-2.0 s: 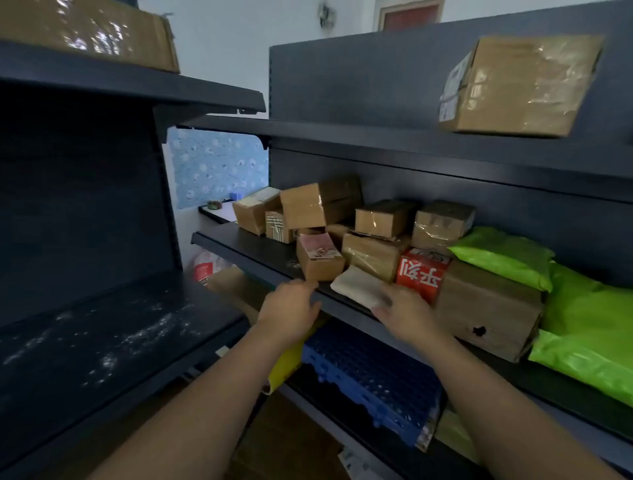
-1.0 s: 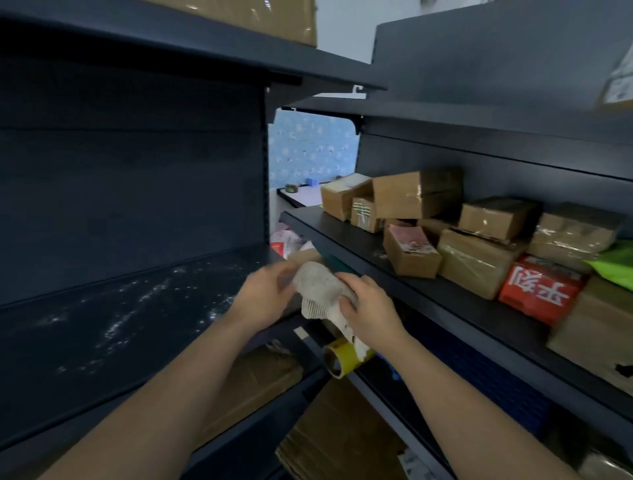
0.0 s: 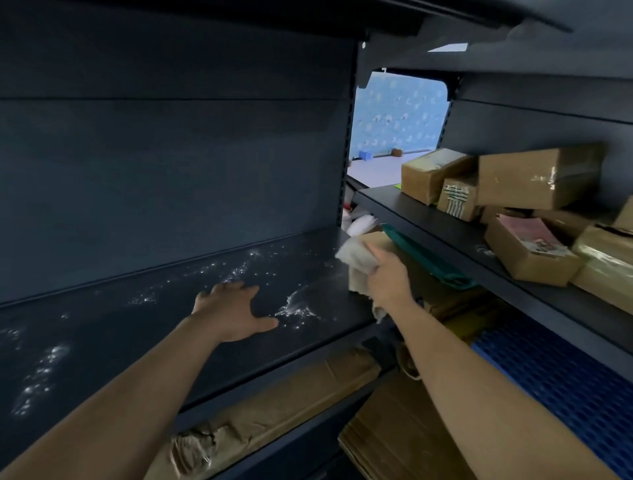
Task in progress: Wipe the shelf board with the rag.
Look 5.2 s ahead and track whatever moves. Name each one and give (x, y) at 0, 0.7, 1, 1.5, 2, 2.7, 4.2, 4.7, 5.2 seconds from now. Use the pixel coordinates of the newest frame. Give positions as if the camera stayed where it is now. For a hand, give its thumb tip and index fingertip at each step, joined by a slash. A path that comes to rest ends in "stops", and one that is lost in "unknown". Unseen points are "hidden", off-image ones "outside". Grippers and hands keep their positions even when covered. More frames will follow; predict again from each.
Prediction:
off-white ribbed rag: (359, 261) (329, 246) (336, 241) (294, 242) (274, 242) (350, 261) (309, 255) (326, 251) (245, 292)
left hand: (278, 321)/(257, 281) (273, 314)/(248, 280) (272, 307)/(248, 278) (263, 306)/(234, 273) (254, 309)/(222, 281) (250, 334)/(219, 307) (192, 336)/(172, 309) (195, 335)/(173, 311) (204, 329)/(182, 304)
right hand: (373, 268)/(364, 245) (338, 257)/(332, 235) (330, 253)/(336, 241) (309, 250)/(295, 227) (282, 254)/(264, 249) (361, 272)/(353, 253) (324, 267)/(307, 246) (336, 255)/(324, 240) (261, 303)/(244, 282)

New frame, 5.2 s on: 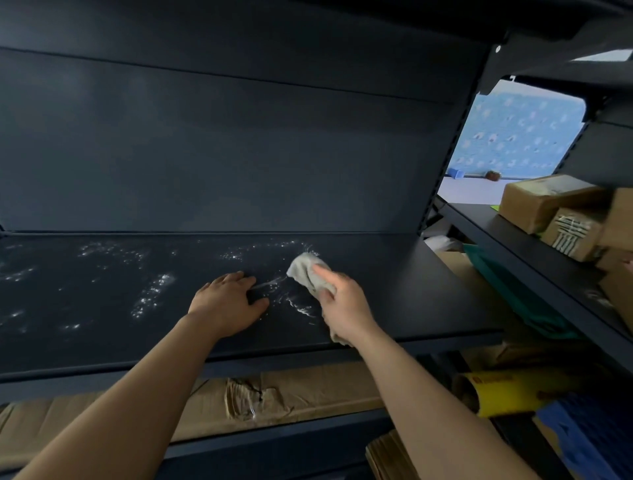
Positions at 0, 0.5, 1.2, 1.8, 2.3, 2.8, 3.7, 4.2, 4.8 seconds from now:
off-white ribbed rag: (311, 274) (348, 292) (402, 255) (416, 271) (381, 292) (228, 282) (254, 241) (290, 237) (266, 243)
left hand: (270, 297)/(255, 272) (266, 295)/(253, 277) (285, 292)/(275, 270) (284, 298)/(277, 273) (225, 319)/(218, 287) (153, 328)/(150, 295) (159, 298)/(153, 272) (155, 295)/(143, 271) (134, 302)/(126, 271)
right hand: (323, 287)/(311, 265) (349, 285)/(347, 294) (395, 277)/(401, 259) (414, 297)/(418, 269) (373, 311)/(377, 289) (236, 296)/(235, 264) (263, 258)/(256, 231) (274, 266)/(278, 262) (274, 269)/(259, 243)

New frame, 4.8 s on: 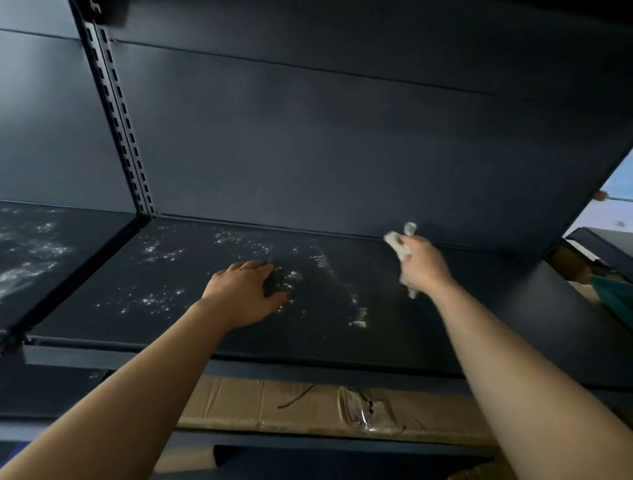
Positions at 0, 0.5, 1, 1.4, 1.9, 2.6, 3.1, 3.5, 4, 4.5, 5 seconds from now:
off-white ribbed rag: (402, 247) (284, 265) (338, 289) (311, 283) (438, 293) (437, 271) (305, 247) (364, 240) (229, 243) (294, 254) (263, 260)
left hand: (288, 291)/(274, 258) (234, 309)/(228, 271) (204, 311)/(201, 273) (193, 302)/(193, 264) (263, 294)/(259, 263) (269, 279)/(261, 254) (262, 278)/(255, 251) (208, 271)/(199, 243) (187, 271)/(187, 245) (167, 280)/(173, 253) (146, 290)/(161, 256)
right hand: (408, 276)/(392, 246) (296, 279)/(290, 251) (338, 315)/(334, 283) (318, 297)/(312, 265) (432, 315)/(437, 292) (431, 286)/(440, 270) (317, 258)/(308, 239) (357, 265)/(365, 240) (238, 244)/(226, 231) (298, 274)/(293, 252) (265, 259)/(264, 234)

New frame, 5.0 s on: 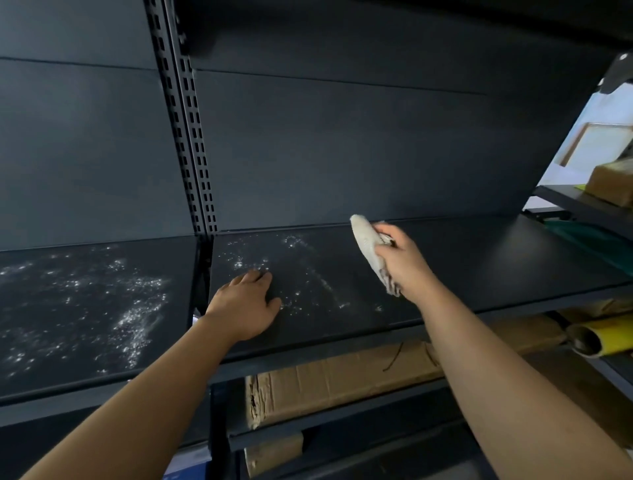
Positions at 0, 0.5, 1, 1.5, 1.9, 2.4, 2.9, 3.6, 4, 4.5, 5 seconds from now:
off-white ribbed rag: (373, 249) (364, 268) (370, 253) (417, 254) (409, 240) (402, 227) (397, 233) (385, 257) (271, 281) (281, 278) (342, 241)
left hand: (281, 296)/(270, 266) (296, 300)/(285, 272) (318, 284)/(304, 261) (339, 283)/(324, 265) (333, 276)/(320, 261) (328, 273)/(315, 255) (312, 277)/(298, 257) (262, 307)/(248, 279) (253, 316)/(245, 283) (201, 308)/(195, 283) (178, 298)/(188, 285)
right hand: (376, 248)/(367, 229) (363, 265)/(352, 261) (382, 259)/(371, 250) (422, 264)/(400, 248) (408, 248)/(395, 237) (405, 242)/(388, 238) (406, 243)/(387, 236) (396, 275)/(379, 252) (288, 296)/(272, 272) (289, 303)/(273, 274) (353, 263)/(338, 244)

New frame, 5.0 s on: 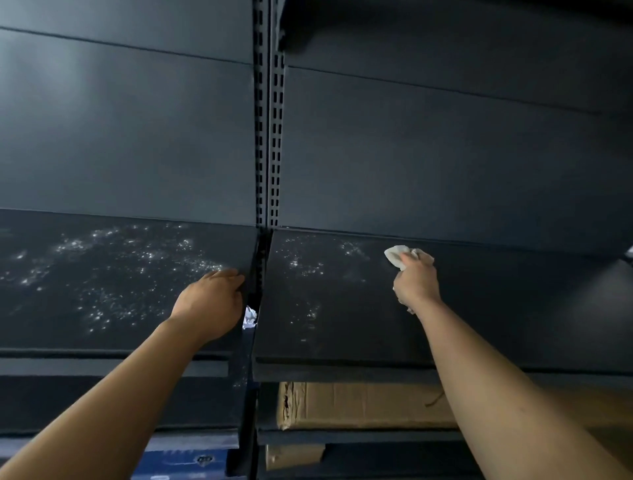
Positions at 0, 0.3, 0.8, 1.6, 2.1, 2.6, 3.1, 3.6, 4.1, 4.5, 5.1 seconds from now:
off-white ribbed rag: (405, 258) (344, 244) (366, 242) (289, 259) (294, 246) (268, 318) (234, 332) (272, 324) (339, 345) (312, 349) (375, 297)
left hand: (237, 288)/(246, 276) (238, 285)/(248, 268) (238, 286)/(247, 268) (237, 286)/(246, 270) (218, 299)/(226, 278) (186, 330)/(183, 304) (189, 333)/(185, 308) (190, 333)/(184, 307) (211, 330)/(212, 302) (232, 332)/(229, 311) (224, 333)/(225, 310)
right hand: (414, 284)/(399, 261) (354, 265)/(332, 242) (377, 254)/(365, 239) (308, 256)/(281, 246) (312, 257)/(290, 247) (290, 315)/(254, 302) (261, 346)/(232, 331) (269, 349)/(263, 331) (354, 370)/(343, 376) (331, 368)/(305, 347) (383, 305)/(368, 287)

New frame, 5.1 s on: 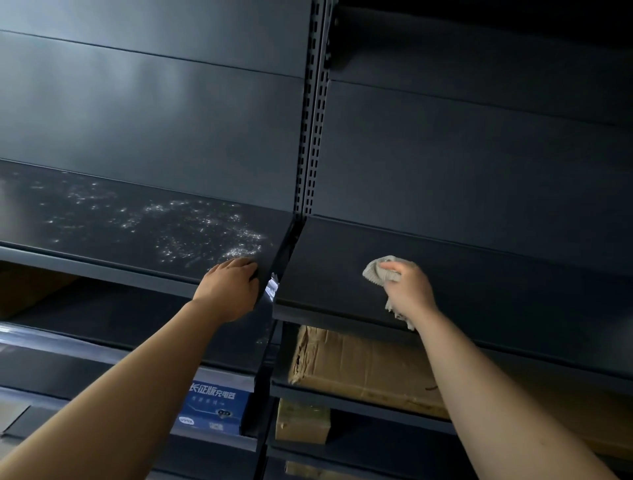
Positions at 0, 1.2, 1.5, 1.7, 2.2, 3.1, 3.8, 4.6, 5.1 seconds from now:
off-white ribbed rag: (384, 273) (210, 227) (249, 235) (246, 242) (241, 245) (233, 249) (159, 215) (152, 204) (249, 204)
left hand: (256, 276)/(258, 263) (153, 239)/(166, 226) (130, 240)/(146, 226) (129, 243)/(145, 228) (130, 244)/(147, 230) (109, 247)/(127, 227) (72, 235)/(92, 222) (106, 207)/(119, 204) (115, 202)/(129, 198)
right hand: (390, 280)/(378, 264) (215, 243)/(206, 230) (253, 232)/(252, 218) (244, 244)/(248, 233) (248, 245)/(244, 230) (230, 263)/(240, 244) (164, 220)/(169, 203) (160, 209)/(162, 197) (237, 221)/(247, 213)

